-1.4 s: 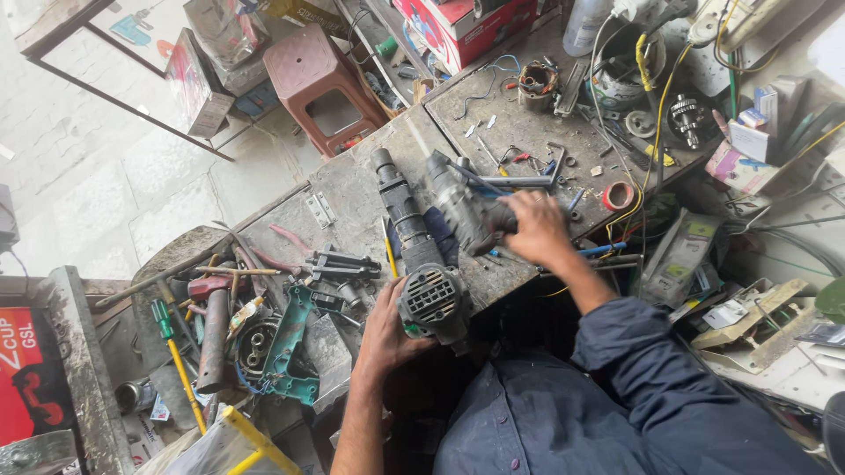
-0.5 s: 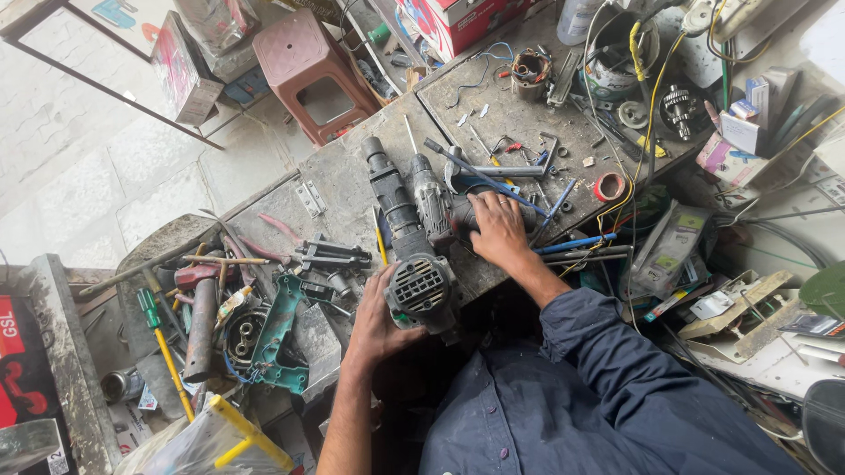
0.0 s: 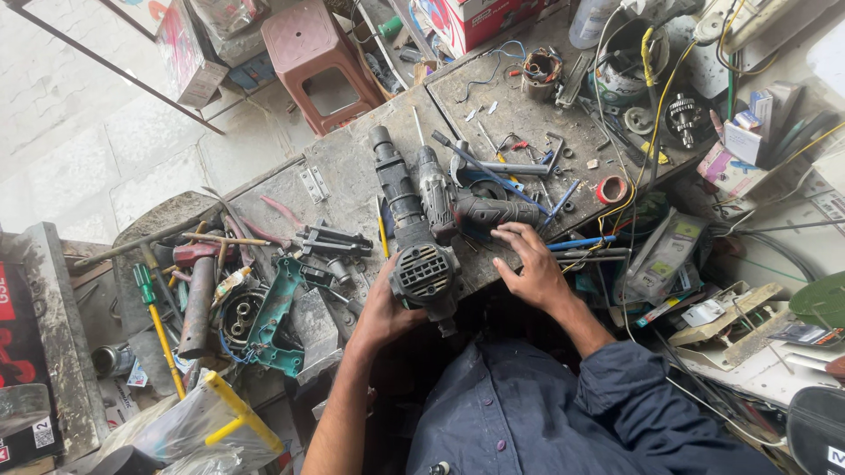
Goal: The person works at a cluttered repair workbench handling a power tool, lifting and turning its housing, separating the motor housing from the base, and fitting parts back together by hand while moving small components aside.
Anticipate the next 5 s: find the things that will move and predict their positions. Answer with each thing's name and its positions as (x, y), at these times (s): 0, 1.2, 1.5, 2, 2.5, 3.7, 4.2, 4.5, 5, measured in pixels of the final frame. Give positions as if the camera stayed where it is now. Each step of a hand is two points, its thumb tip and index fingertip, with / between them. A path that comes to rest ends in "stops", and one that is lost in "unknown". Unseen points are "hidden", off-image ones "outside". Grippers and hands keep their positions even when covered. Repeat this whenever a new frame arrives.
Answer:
dark motor housing with vented cap: (426, 277) (338, 287) (350, 287) (372, 287) (383, 280) (390, 280) (400, 279) stops
black plastic baffle ring: hidden hidden hidden (475, 162) (475, 192) (412, 272) (405, 287) stops
left hand: (431, 311)/(418, 254) (307, 308)/(345, 267) (315, 305)/(362, 267) (331, 305)/(386, 266) (346, 295)/(394, 260) (363, 296)/(402, 261) (370, 292)/(411, 261) stops
right hand: (496, 263)/(493, 232) (517, 237)/(516, 222) (497, 179)/(495, 168) (485, 182)/(490, 160) (487, 182)/(495, 166) (422, 248)/(433, 242) (412, 256)/(415, 250) (411, 255)/(418, 249) (416, 257)/(426, 253)

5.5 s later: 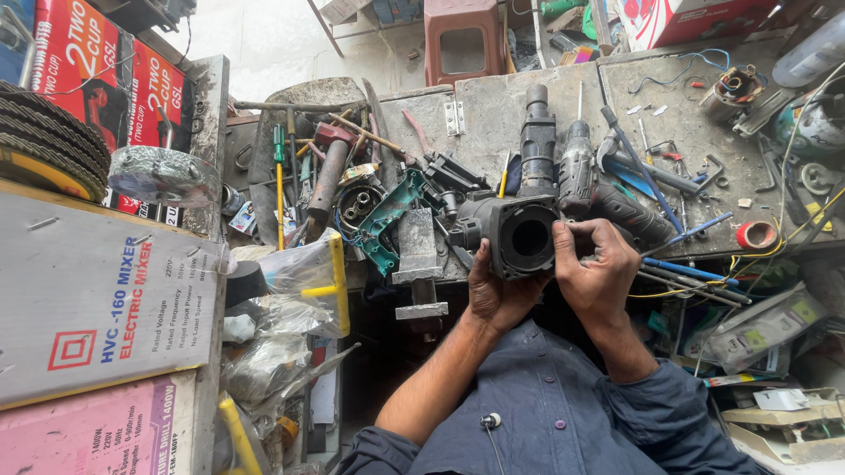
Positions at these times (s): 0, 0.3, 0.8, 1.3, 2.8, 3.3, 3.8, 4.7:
dark motor housing with vented cap: (514, 235) (515, 236) (520, 239) (519, 237) (533, 247) (532, 249) (521, 246) (550, 251)
black plastic baffle ring: (528, 237) (529, 237) (535, 243) (531, 241) (544, 254) (542, 256) (525, 250) (556, 254)
left hand: (483, 241)/(527, 224) (483, 241)/(528, 222) (487, 244)/(531, 229) (481, 237)/(531, 224) (493, 239)/(546, 240) (492, 240)/(547, 241) (472, 243)/(529, 235) (499, 240)/(568, 233)
right hand: (558, 223)/(569, 229) (559, 226)/(570, 232) (561, 225)/(573, 227) (558, 225)/(570, 226) (564, 233)/(540, 218) (556, 235)/(536, 220) (540, 264)/(571, 200) (555, 299)/(582, 223)

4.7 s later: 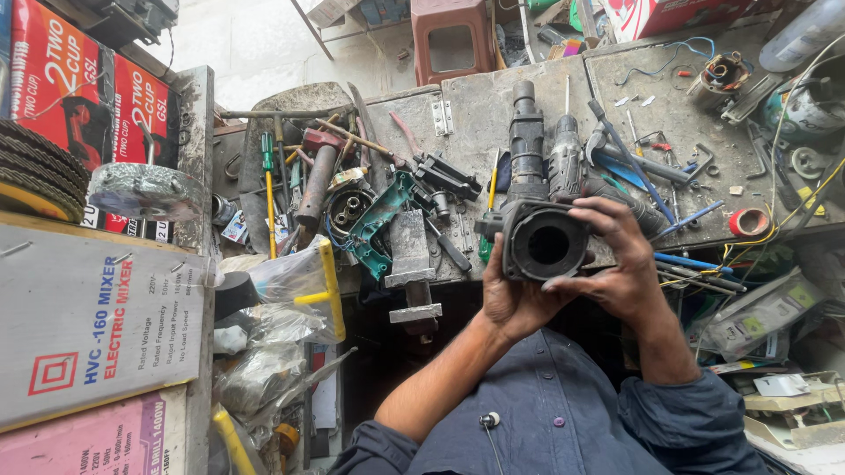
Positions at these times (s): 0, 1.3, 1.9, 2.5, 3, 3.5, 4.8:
dark motor housing with vented cap: (543, 241) (554, 226) (548, 223) (542, 221) (561, 226) (563, 228) (554, 228)
black plastic baffle ring: (548, 244) (559, 224) (548, 223) (542, 221) (562, 225) (566, 227) (554, 228)
left hand: (492, 233)/(560, 223) (500, 249)/(543, 313) (556, 275)/(532, 169) (561, 271)/(523, 174) (567, 257)/(525, 186) (568, 262)/(528, 189) (574, 272)/(523, 186)
right hand: (549, 289)/(573, 212) (563, 264)/(577, 192) (557, 263)/(564, 190) (552, 246)/(563, 189) (548, 263)/(553, 254) (550, 268)/(553, 255) (537, 284)/(554, 230)

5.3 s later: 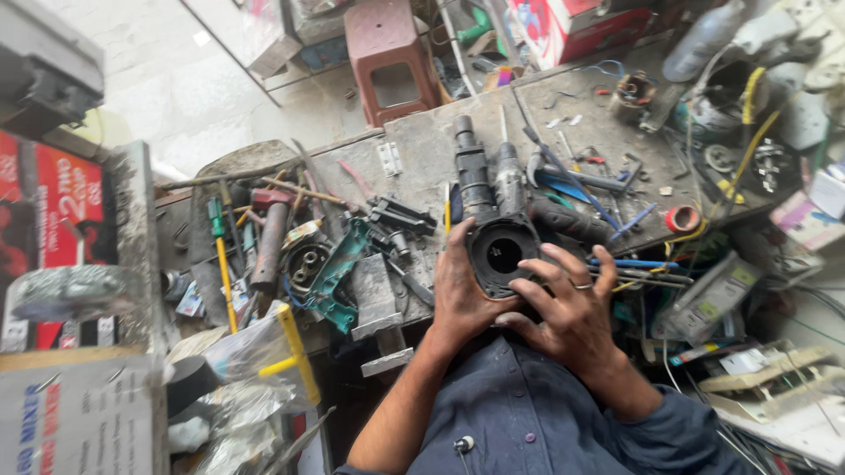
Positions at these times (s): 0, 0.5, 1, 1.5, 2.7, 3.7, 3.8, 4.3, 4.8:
dark motor housing with vented cap: (504, 255) (493, 256) (495, 258) (479, 272) stops
black plastic baffle ring: (504, 255) (495, 255) (495, 257) (479, 270) stops
steel gear shaft: (768, 162) (768, 162) (768, 162) (767, 166) (666, 198) (765, 210) (765, 209) (783, 187) (781, 167)
left hand: (523, 291)/(470, 220) (517, 289)/(464, 221) (525, 297)/(461, 221) (513, 311)/(444, 234) (509, 310)/(443, 233) (512, 311)/(444, 233) stops
right hand: (499, 318)/(516, 282) (492, 314)/(510, 283) (667, 249)/(668, 234) (767, 174)/(778, 172) (664, 218)/(656, 226) (753, 242)/(735, 243) (752, 241)/(735, 244) (765, 212)/(744, 220) (772, 191)/(758, 191)

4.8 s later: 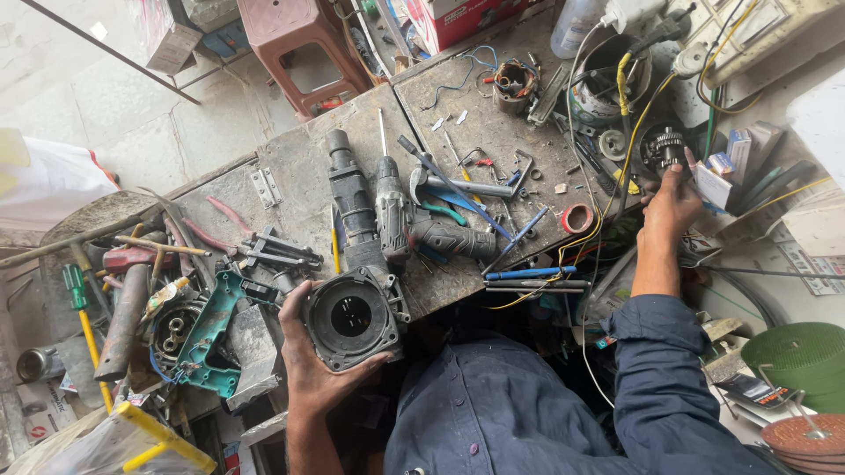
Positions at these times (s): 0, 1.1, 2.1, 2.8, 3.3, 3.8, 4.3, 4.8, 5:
dark motor housing with vented cap: (350, 318) (354, 312) (314, 297) (422, 286) (431, 270) (386, 284) (395, 233) (407, 248) (405, 253)
black plastic baffle ring: (350, 315) (354, 309) (314, 296) hidden hidden hidden hidden hidden hidden
left hand: (391, 355)/(306, 282) (397, 347)/(309, 276) (357, 336)/(270, 264) (420, 361)/(419, 343) (403, 407)/(330, 327) (350, 297)/(361, 251) (409, 298)/(351, 214) (414, 298)/(378, 229) (414, 305)/(376, 236)
right hand: (676, 161)/(666, 161) (633, 202)/(685, 182) (500, 268)/(507, 252) (506, 283)/(450, 277) (484, 279)/(442, 266) (427, 287)/(416, 254) (429, 283)/(433, 231) (433, 284)/(422, 251) (433, 283)/(423, 253)

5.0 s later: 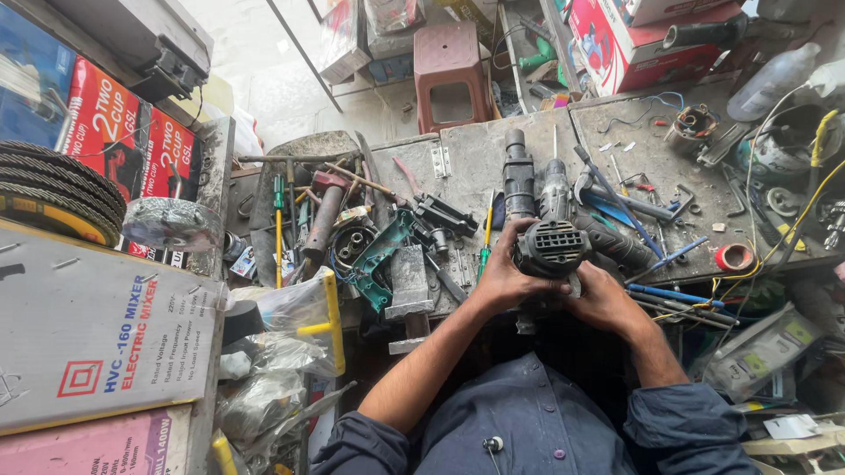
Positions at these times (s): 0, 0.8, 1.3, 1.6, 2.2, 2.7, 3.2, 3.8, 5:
dark motor housing with vented cap: (552, 251) (559, 259) (559, 260) (566, 260) (572, 262) (560, 267) (539, 267) stops
left hand: (566, 288)/(540, 223) (527, 308)/(525, 234) (524, 311)/(520, 236) (528, 310)/(523, 238) (530, 312)/(525, 237) (526, 312)/(523, 237) (523, 310)/(522, 245) (519, 310)/(522, 247) (522, 311)/(515, 243)
right hand: (559, 293)/(556, 263) (555, 302)/(570, 268) (556, 301)/(573, 271) (568, 303)/(581, 279) (567, 304)/(576, 282) (568, 307)/(575, 292) (562, 305)/(566, 291) (665, 258)/(665, 256) (591, 288)/(601, 278)

